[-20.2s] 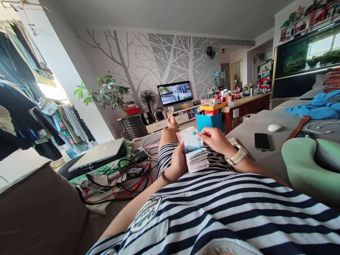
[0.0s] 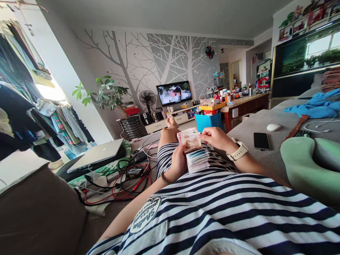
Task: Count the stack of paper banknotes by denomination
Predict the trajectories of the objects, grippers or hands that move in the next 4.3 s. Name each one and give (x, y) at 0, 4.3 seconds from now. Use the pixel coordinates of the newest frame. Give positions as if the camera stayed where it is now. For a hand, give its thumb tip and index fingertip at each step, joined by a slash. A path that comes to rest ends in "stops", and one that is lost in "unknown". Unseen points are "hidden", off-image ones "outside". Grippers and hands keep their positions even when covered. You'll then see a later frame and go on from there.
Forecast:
left hand: (187, 143)/(189, 143) (188, 149)/(189, 151)

